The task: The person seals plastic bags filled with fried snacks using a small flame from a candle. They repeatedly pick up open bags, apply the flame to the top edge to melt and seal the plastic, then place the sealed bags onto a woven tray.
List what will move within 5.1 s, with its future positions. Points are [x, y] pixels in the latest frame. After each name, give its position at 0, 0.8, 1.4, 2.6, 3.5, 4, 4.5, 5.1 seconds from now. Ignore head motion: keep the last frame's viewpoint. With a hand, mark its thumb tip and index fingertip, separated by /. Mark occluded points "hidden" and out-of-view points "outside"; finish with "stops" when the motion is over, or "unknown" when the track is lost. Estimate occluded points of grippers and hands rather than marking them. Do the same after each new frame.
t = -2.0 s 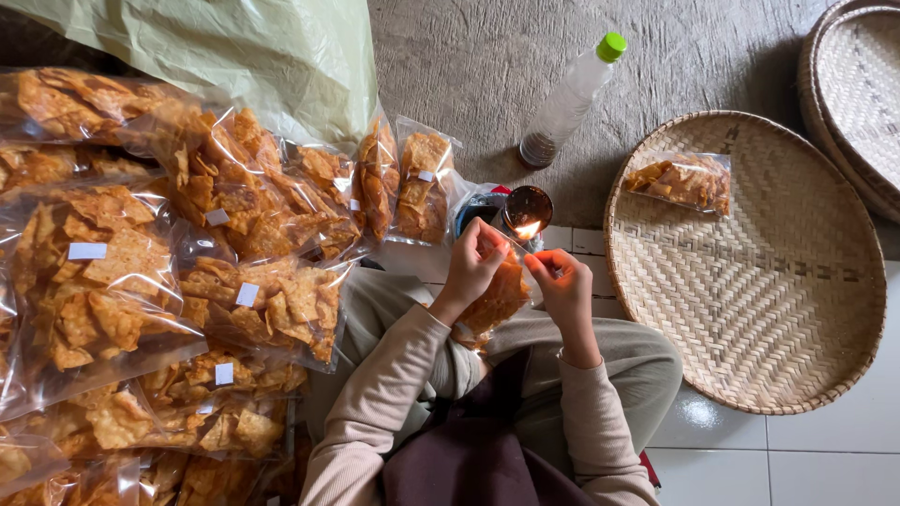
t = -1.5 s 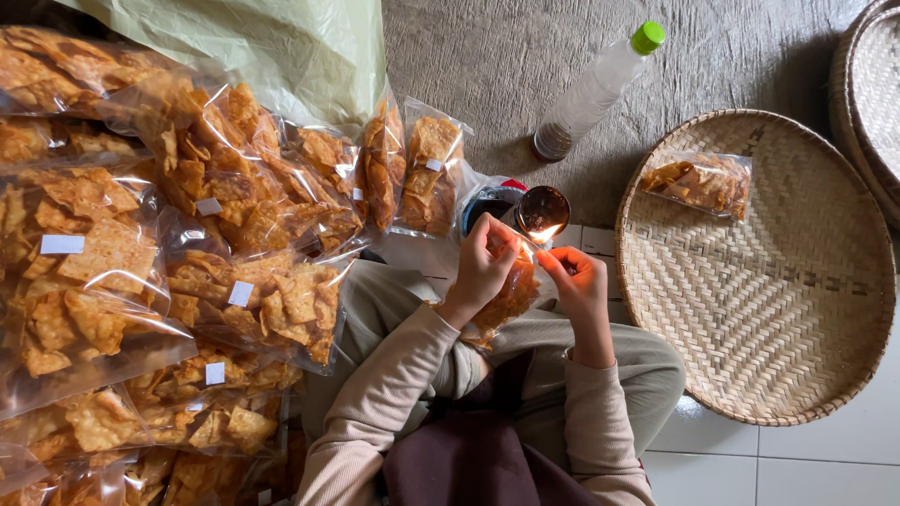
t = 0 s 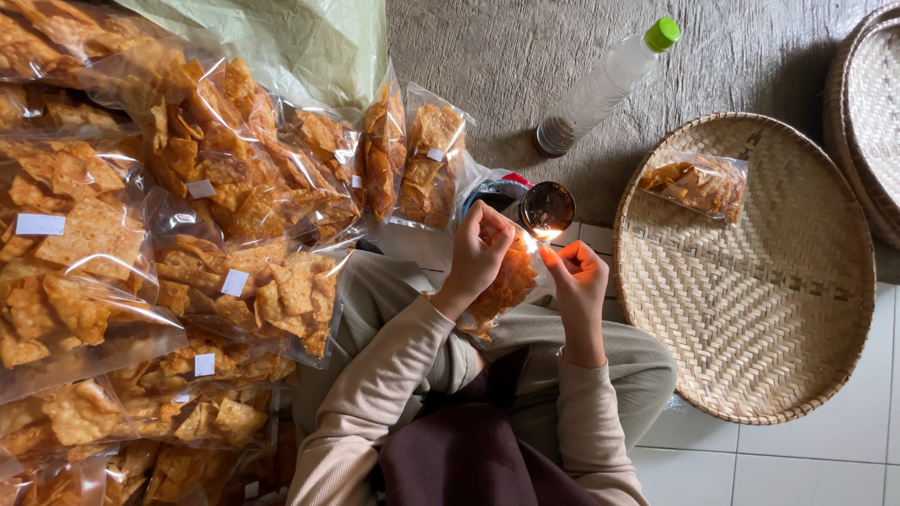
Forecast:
small clear bag of fried chips: [503, 285] [502, 277] [500, 273] [498, 272] [496, 271] [501, 292] [504, 316] [501, 338]
left hand: [513, 224]/[503, 227] [507, 219]/[495, 223] [496, 218]/[488, 223] [480, 218]/[470, 223] [465, 220]/[461, 224] [472, 259]/[463, 264] [479, 274]/[468, 276] [475, 291]/[465, 294]
right hand: [546, 248]/[555, 265] [546, 251]/[559, 269] [546, 250]/[556, 267] [545, 248]/[554, 261] [540, 245]/[547, 253] [549, 289]/[554, 270] [548, 320]/[548, 299] [518, 348]/[536, 318]

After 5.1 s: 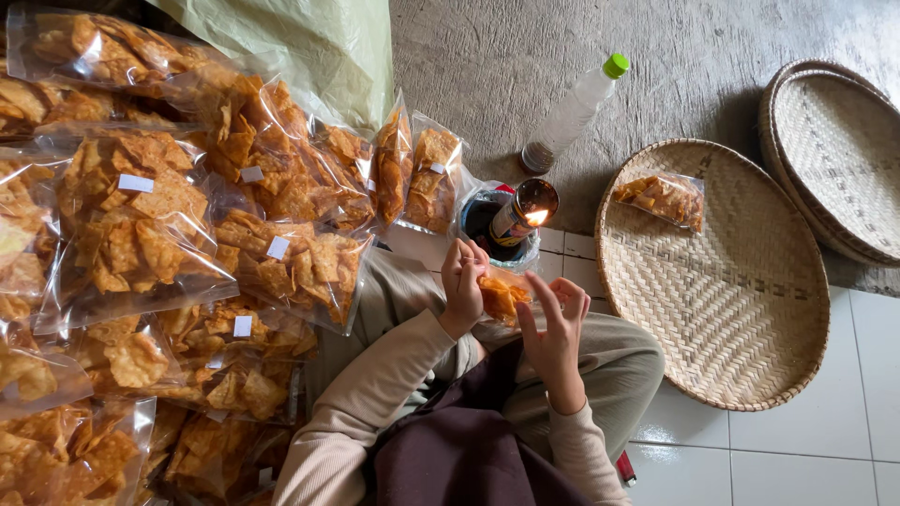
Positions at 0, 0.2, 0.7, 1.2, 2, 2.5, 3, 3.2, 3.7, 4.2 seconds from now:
small clear bag of fried chips: [503, 298] [503, 295] [498, 290] [496, 290] [492, 267] stops
left hand: [479, 262]/[471, 263] [478, 259]/[472, 262] [505, 252]/[495, 254] [504, 261]/[495, 264] [498, 223]/[489, 228] [493, 223]/[484, 229] [490, 221]/[481, 234] [489, 224]/[478, 236] [489, 231]/[479, 244] [485, 231]/[481, 245]
right hand: [518, 305]/[533, 274] [515, 300]/[528, 269] [538, 284]/[547, 272] [553, 276]/[557, 278] [539, 228]/[543, 231] [538, 227]/[542, 228] [537, 231]/[542, 232] stops

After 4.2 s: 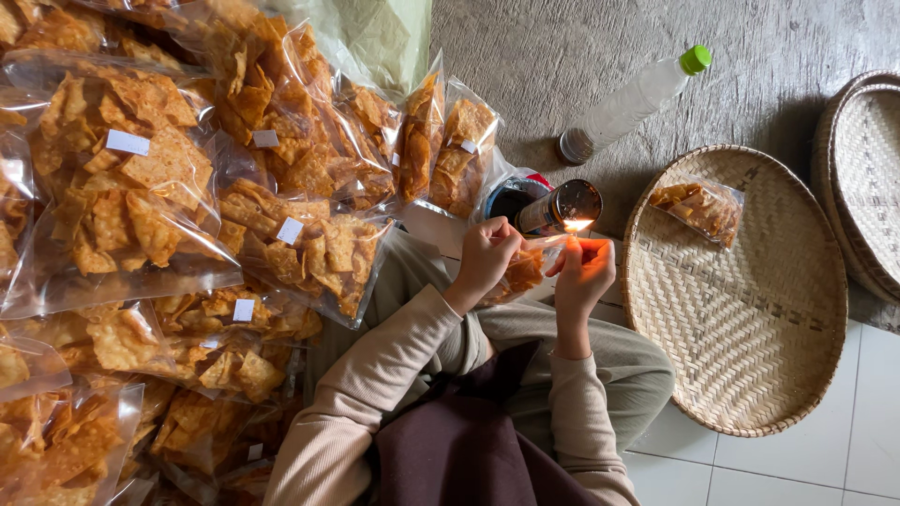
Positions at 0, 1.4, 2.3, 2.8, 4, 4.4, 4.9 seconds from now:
small clear bag of fried chips: [523, 271] [536, 290] hidden hidden hidden hidden hidden
small clear bag of fried chips: [697, 209] [697, 209] [697, 209] [697, 209] [675, 228] [636, 279] [487, 362]
left hand: [518, 233]/[511, 247] [528, 265]/[517, 273] [338, 268]/[304, 220] [524, 288]/[535, 272] [504, 261]/[517, 253] [525, 283]/[527, 264] [544, 358]/[538, 307]
right hand: [576, 238]/[575, 248] [613, 298]/[631, 276] [616, 324]/[613, 309] [665, 239]/[694, 223] [703, 243]/[699, 255] [779, 302]/[758, 301] [661, 353]/[631, 348]

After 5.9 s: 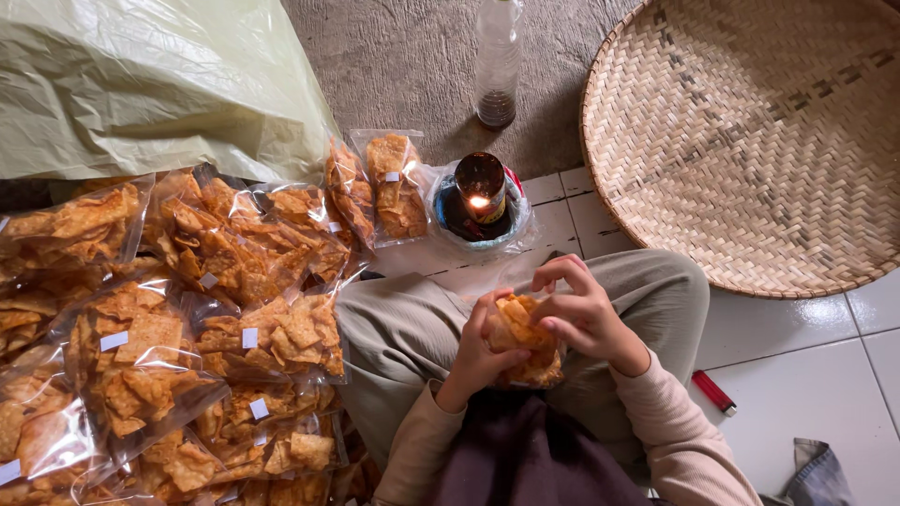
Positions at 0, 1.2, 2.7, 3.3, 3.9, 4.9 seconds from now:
small clear bag of fried chips: [523, 337] [515, 338] [491, 273] stops
left hand: [531, 354]/[508, 288] [502, 315]/[499, 299] [477, 269]/[479, 271] [487, 277]/[488, 266] [470, 269]/[475, 267] [456, 257]/[463, 264]
right hand: [540, 326]/[538, 315] [536, 306]/[534, 284] [510, 280]/[513, 261] [495, 284]/[503, 268] [520, 280]/[517, 267] [523, 217]/[510, 222]

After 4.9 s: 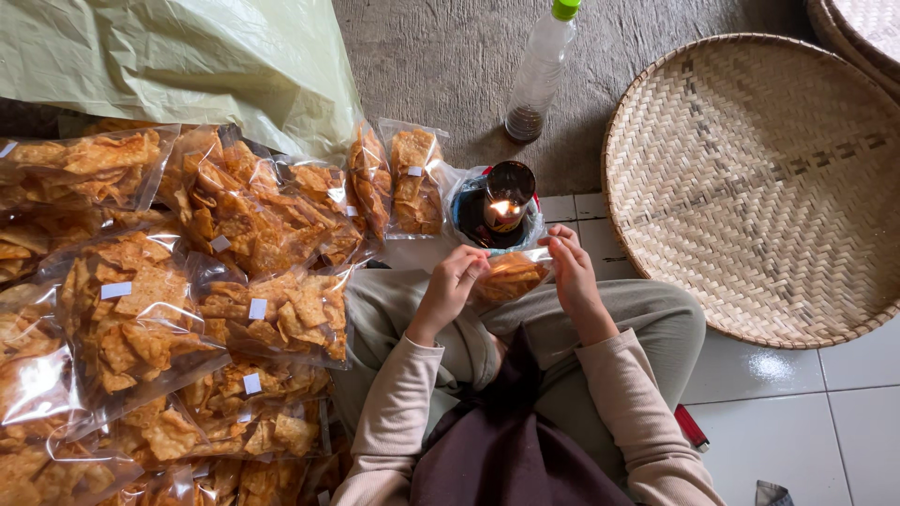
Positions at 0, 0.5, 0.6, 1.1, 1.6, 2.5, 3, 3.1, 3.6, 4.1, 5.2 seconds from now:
small clear bag of fried chips: [509, 277] [519, 279] [525, 280] [536, 280] [511, 283] [500, 283] [499, 276] stops
left hand: [482, 259]/[485, 267] [505, 268]/[492, 260] [528, 281]/[509, 264] [541, 273]/[525, 271] [520, 275]/[491, 276] [489, 265]/[474, 267] [490, 278]/[484, 269] [489, 277]/[483, 268] [487, 274]/[483, 266] stops
right hand: [550, 230]/[536, 233] [552, 236]/[540, 236] [550, 240]/[536, 241] [557, 239]/[548, 253] [550, 244]/[538, 253] [511, 280]/[512, 262] [515, 276]/[510, 268] [516, 276]/[509, 267] [514, 273]/[507, 261] [512, 272]/[511, 265] [514, 276]/[513, 265]

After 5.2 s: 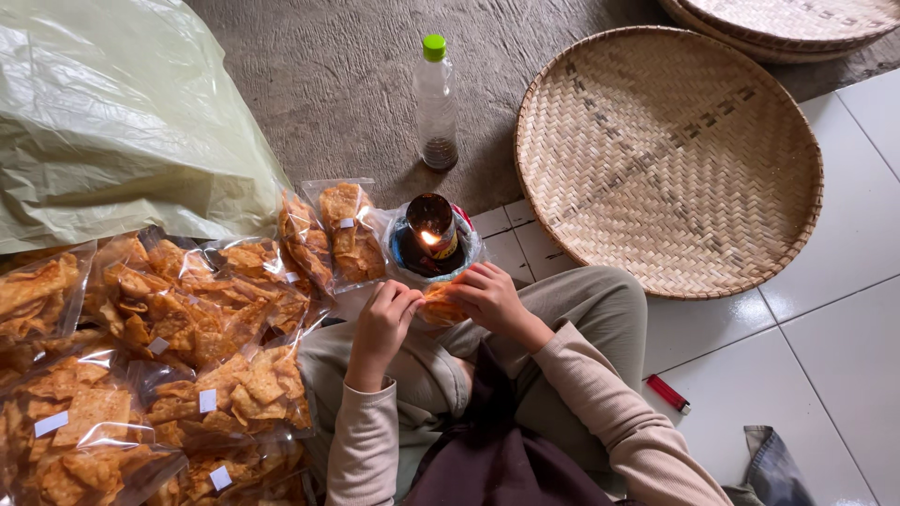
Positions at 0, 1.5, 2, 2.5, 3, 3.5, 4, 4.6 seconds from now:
small clear bag of fried chips: [442, 302] [614, 444] [516, 402] [449, 330] [450, 321] [446, 310] [444, 299] [448, 294]
left hand: [423, 301]/[418, 295] [550, 456]/[562, 442] [425, 353]/[438, 338] [421, 262]/[420, 268] [442, 266]/[443, 267] [428, 258]/[424, 262] [423, 249]/[416, 254] [425, 247]/[415, 251]
right hand: [451, 300]/[447, 290] [724, 473]/[718, 462] [549, 366]/[544, 354] [449, 265]/[451, 260] [452, 256]/[454, 252] [456, 251]/[457, 255] [454, 246]/[456, 250] [463, 245]/[463, 244]

